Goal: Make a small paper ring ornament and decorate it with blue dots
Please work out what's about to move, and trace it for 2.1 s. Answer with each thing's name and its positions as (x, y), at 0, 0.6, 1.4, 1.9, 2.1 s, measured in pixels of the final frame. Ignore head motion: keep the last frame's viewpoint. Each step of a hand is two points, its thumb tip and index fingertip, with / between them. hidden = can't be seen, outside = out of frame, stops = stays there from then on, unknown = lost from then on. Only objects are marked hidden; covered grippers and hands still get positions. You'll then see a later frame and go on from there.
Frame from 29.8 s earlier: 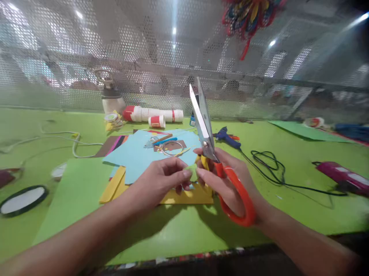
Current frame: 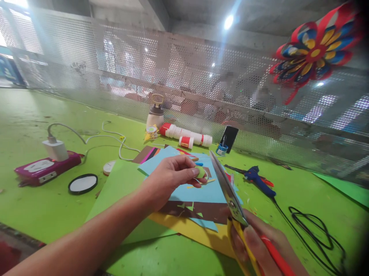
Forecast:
large scissors with red and yellow handles: (238, 219) (240, 216) (237, 211) (251, 187) (261, 193)
right hand: (237, 224)/(219, 216) (229, 216)/(234, 236) (227, 211)/(223, 206) (238, 186)/(238, 186) (252, 193)/(252, 189)

